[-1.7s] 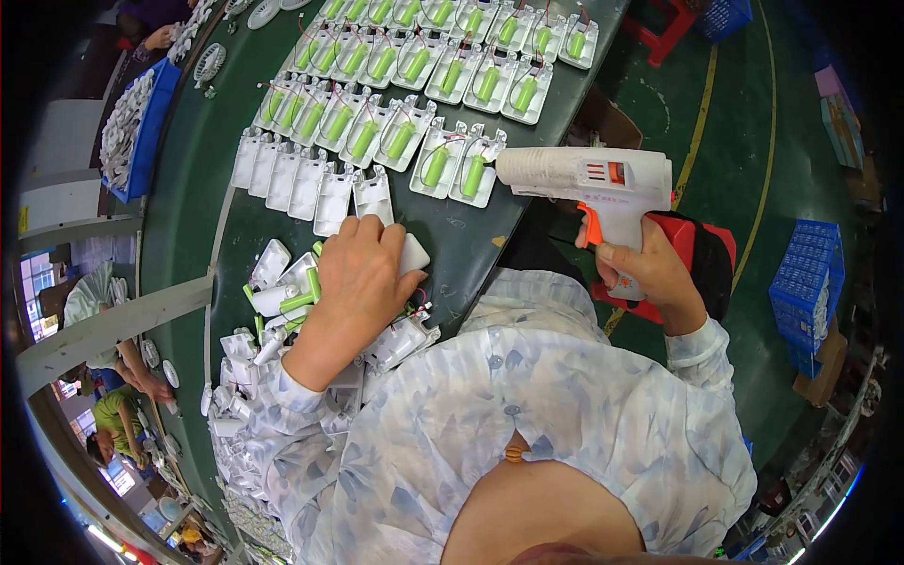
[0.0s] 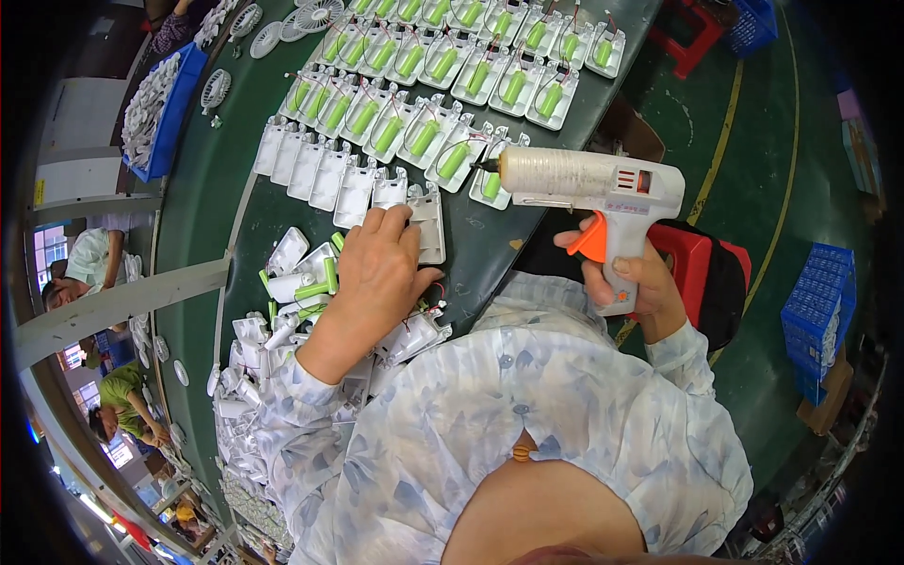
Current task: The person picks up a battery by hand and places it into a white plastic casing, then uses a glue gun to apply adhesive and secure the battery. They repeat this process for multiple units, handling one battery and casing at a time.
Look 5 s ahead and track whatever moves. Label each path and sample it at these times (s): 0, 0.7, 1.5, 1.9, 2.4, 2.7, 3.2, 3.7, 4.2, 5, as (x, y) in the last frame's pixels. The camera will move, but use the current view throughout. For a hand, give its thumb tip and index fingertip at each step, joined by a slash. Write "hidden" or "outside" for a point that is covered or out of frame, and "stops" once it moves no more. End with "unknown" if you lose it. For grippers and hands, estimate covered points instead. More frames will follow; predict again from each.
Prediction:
white hot glue gun with orange trigger: (607, 191) (518, 133) (491, 137) (491, 151) (504, 138) (509, 137) (494, 139) (509, 131) (512, 121) (458, 69)
white plastic casing: (427, 227) (428, 215) (407, 219) (407, 219) (407, 219) (407, 219) (407, 219) (407, 219) (423, 200) (417, 208)
white plastic casing: (388, 194) (388, 194) (388, 194) (388, 194) (388, 194) (388, 194) (388, 194) (394, 195) (402, 176) (385, 192)
white plastic casing: (355, 195) (355, 195) (355, 195) (355, 195) (355, 195) (355, 195) (360, 175) stops
white plastic casing: (307, 168) (307, 168) (307, 168) (315, 166) (321, 152) (310, 150) stops
white plastic casing: (268, 147) (268, 147) (268, 147) (273, 143) (283, 127) stops
left hand: (423, 274)/(416, 235) (428, 260)/(423, 239) (294, 209)/(251, 168) (303, 202)/(265, 138) (313, 187)/(278, 124) (312, 210)/(283, 170) (350, 217)/(330, 209) (416, 245)/(396, 233) (408, 205)/(392, 208) (407, 305)/(430, 287)
right hand: (626, 267)/(580, 219) (514, 202)/(482, 158) (504, 211)/(465, 170) (500, 224)/(464, 186) (507, 209)/(477, 172) (510, 211)/(481, 172) (500, 211)/(471, 174) (515, 206)/(484, 168) (524, 196)/(492, 155) (491, 166)/(452, 113)

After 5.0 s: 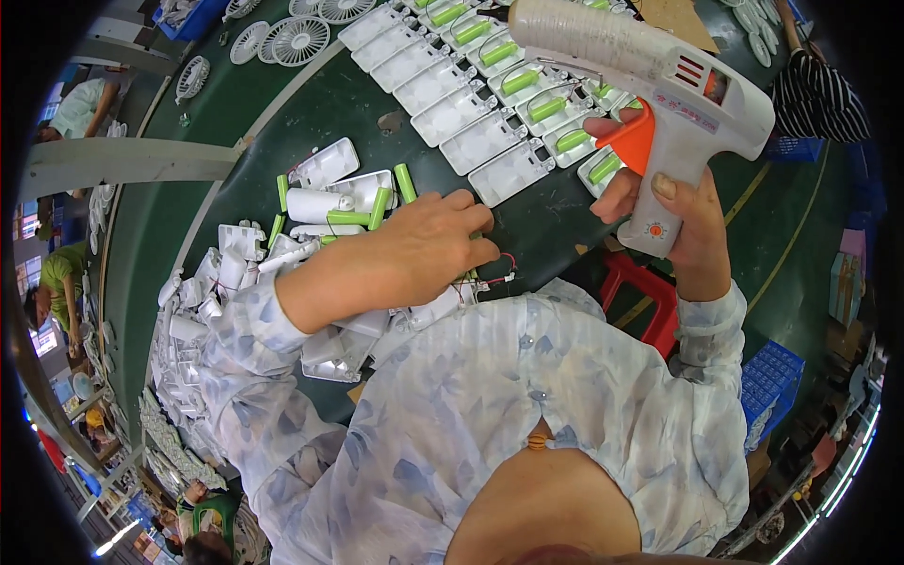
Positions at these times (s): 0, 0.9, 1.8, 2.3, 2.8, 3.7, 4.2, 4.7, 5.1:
white hot glue gun with orange trigger: (664, 88) (646, 92) outside outside outside outside outside outside outside
green battery with wires: hidden hidden (352, 96) (352, 96) (353, 126) hidden hidden hidden (321, 79)
left hand: (455, 266)/(487, 256) (467, 280)/(478, 271) (318, 70)/(324, 73) (404, 91)/(370, 87) (399, 111)/(388, 113) (369, 36)/(362, 35) (342, 46)/(337, 55) (330, 87)/(330, 83) (329, 59)/(328, 56)
right hand: (667, 180)/(616, 110) (644, 190)/(603, 119) (597, 83)/(556, 45) (516, 12)/(505, 14) (465, 16)/(463, 20) (496, 22)/(493, 22) (460, 36)/(463, 39) (449, 42)/(456, 46) (464, 43)/(468, 46)

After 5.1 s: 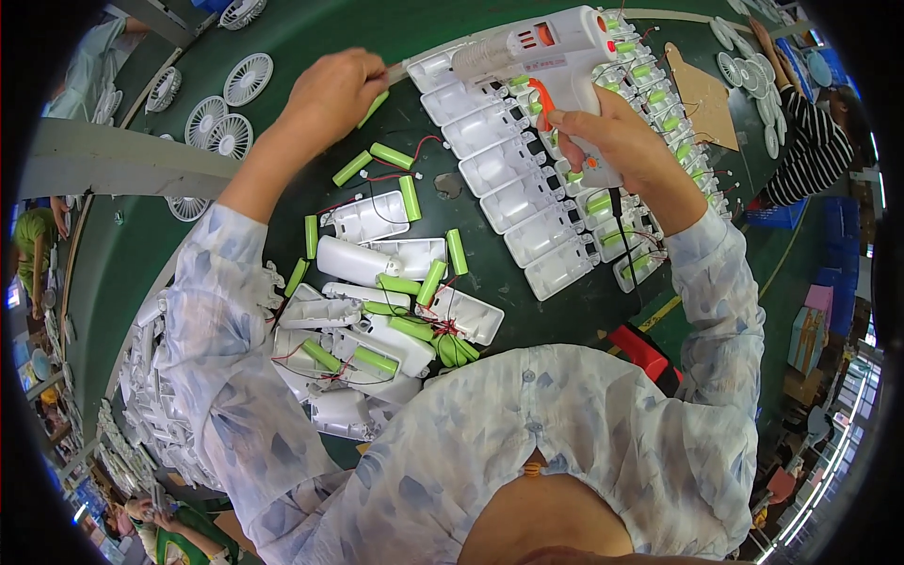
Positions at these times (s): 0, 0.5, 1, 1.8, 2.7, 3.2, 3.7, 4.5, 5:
white hot glue gun with orange trigger: (544, 56) (558, 61) (558, 65) (554, 51) (569, 82) (561, 98) (573, 96) (588, 100) (582, 97)
green battery with wires: (373, 107) (446, 68) (453, 64) (442, 67) stops
green battery with wires: (391, 155) (391, 155) (391, 155) (398, 157) (391, 146) (395, 142) (395, 140) (456, 97) (456, 97)
left hand: (380, 81)/(376, 75) (452, 49)/(452, 43) (456, 51)/(457, 41) (388, 155)/(389, 143) (392, 158)/(380, 119) (392, 146)/(374, 111) (408, 124)/(407, 116) (441, 68)/(444, 55) (336, 196)/(365, 163)
right hand: (552, 121)/(546, 119) (563, 124)/(553, 119) (565, 127)/(545, 120) (555, 108)/(545, 109) (576, 145)/(566, 143) (569, 162)/(560, 162) (579, 161)/(566, 159) (591, 168)/(576, 161) (584, 161)/(571, 162)

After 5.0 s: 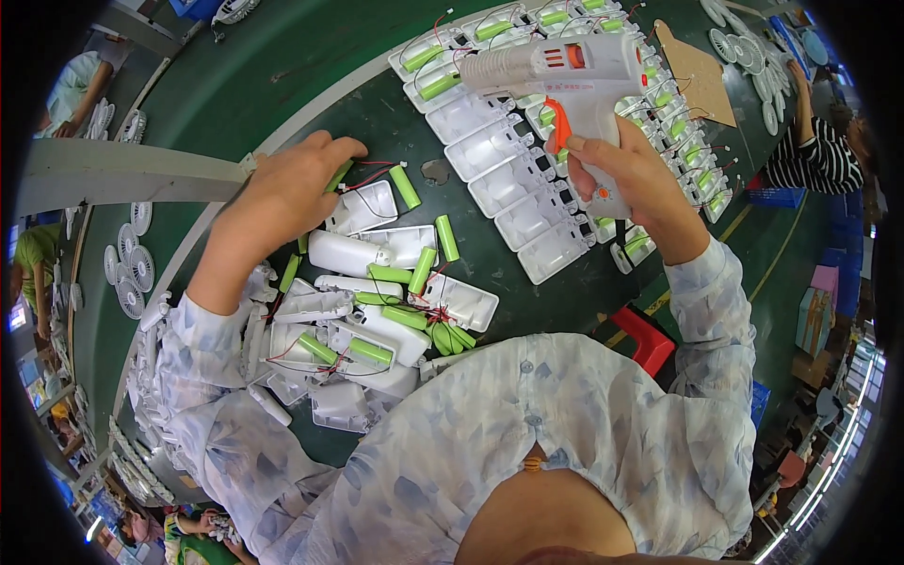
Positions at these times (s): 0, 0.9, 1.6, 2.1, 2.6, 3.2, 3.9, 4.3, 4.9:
white hot glue gun with orange trigger: (565, 76) (581, 102) (586, 125) (595, 135) (592, 119) (599, 130) (596, 174) (607, 171) (609, 175)
green battery with wires: (338, 175) hidden (441, 112) (464, 123) (463, 115) stops
green battery with wires: (404, 188) (404, 188) (404, 188) (404, 188) (404, 188) (418, 176) (367, 152) (380, 157) (394, 158)
left hand: (325, 192)/(352, 157) (327, 135)/(327, 128) (446, 82)/(451, 78) (475, 98)/(478, 93) (410, 128)/(399, 125) (416, 184)/(398, 177) (368, 143)/(349, 129) (380, 154)/(369, 120) (400, 148)/(400, 141)
right hand: (570, 141)/(558, 144) (590, 170)/(577, 164) (590, 191)/(579, 190) (597, 200)/(585, 192) (592, 183)/(580, 174) (596, 200)/(582, 188) (602, 239)/(590, 229) stops

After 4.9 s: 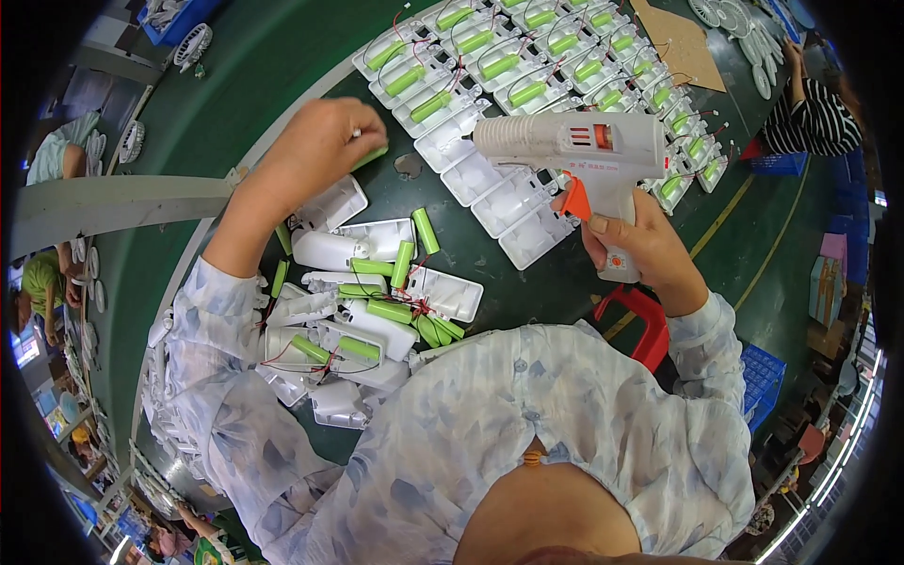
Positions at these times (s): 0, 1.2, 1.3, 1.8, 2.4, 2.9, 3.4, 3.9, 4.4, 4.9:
white hot glue gun with orange trigger: (588, 150) (589, 146) (588, 147) (596, 157) (601, 162) (603, 161) (602, 162) (616, 195) (603, 199) (613, 201)
green battery with wires: (370, 155) (454, 137) stops
green battery with wires: (403, 264) hidden hidden (408, 253) (383, 172) (361, 142) (346, 140) hidden hidden hidden
green battery with wires: hidden hidden hidden hidden (436, 273) (402, 176) stops
left hand: (374, 145)/(374, 138) (414, 247)/(394, 241) (414, 254)/(393, 247) (405, 264)/(392, 248) (357, 163)/(345, 166) (348, 145)/(339, 142) (327, 145)/(322, 138) (355, 147)/(372, 123) (349, 134)/(353, 127) (483, 154)/(486, 149)
right hand: (592, 217)/(574, 204) (587, 210)/(575, 201) (587, 211)/(575, 202) (598, 223)/(579, 211) (603, 231)/(577, 200) (602, 228)/(577, 203) (604, 228)/(578, 201) (617, 260)/(599, 244) (604, 266)/(592, 259) (611, 267)/(590, 247)

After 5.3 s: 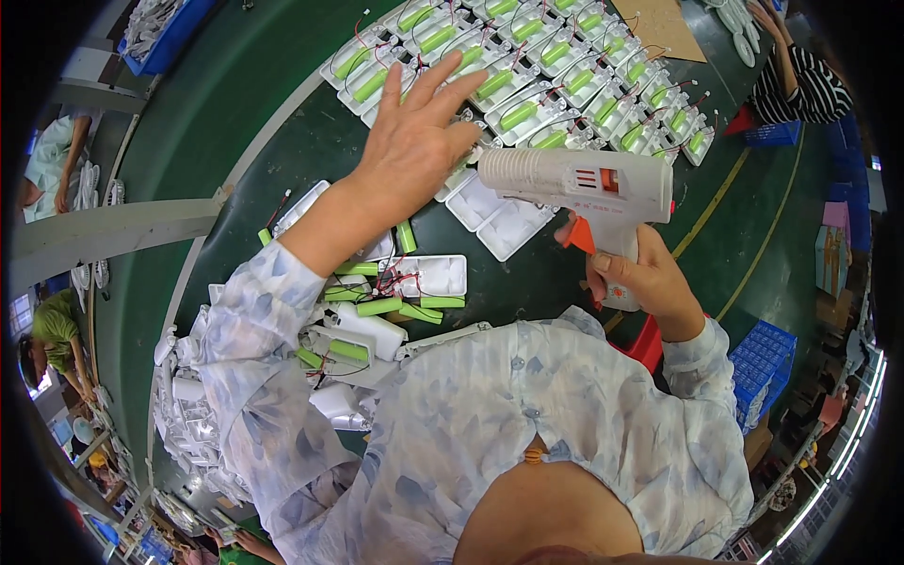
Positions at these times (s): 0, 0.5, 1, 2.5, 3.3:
white hot glue gun with orange trigger: (593, 186) (589, 176) (593, 181) (610, 211) (607, 233)
green battery with wires: (386, 182) (389, 180) (365, 166) hidden (353, 165)
left hand: (456, 146)/(463, 137) (386, 182)/(374, 175) (362, 170)/(370, 143) (324, 154)/(320, 148) (352, 151)/(346, 146)
right hand: (594, 256)/(572, 232) (586, 249)/(575, 235) (590, 252)/(579, 235) (614, 279)/(595, 251) (607, 287)/(595, 253)

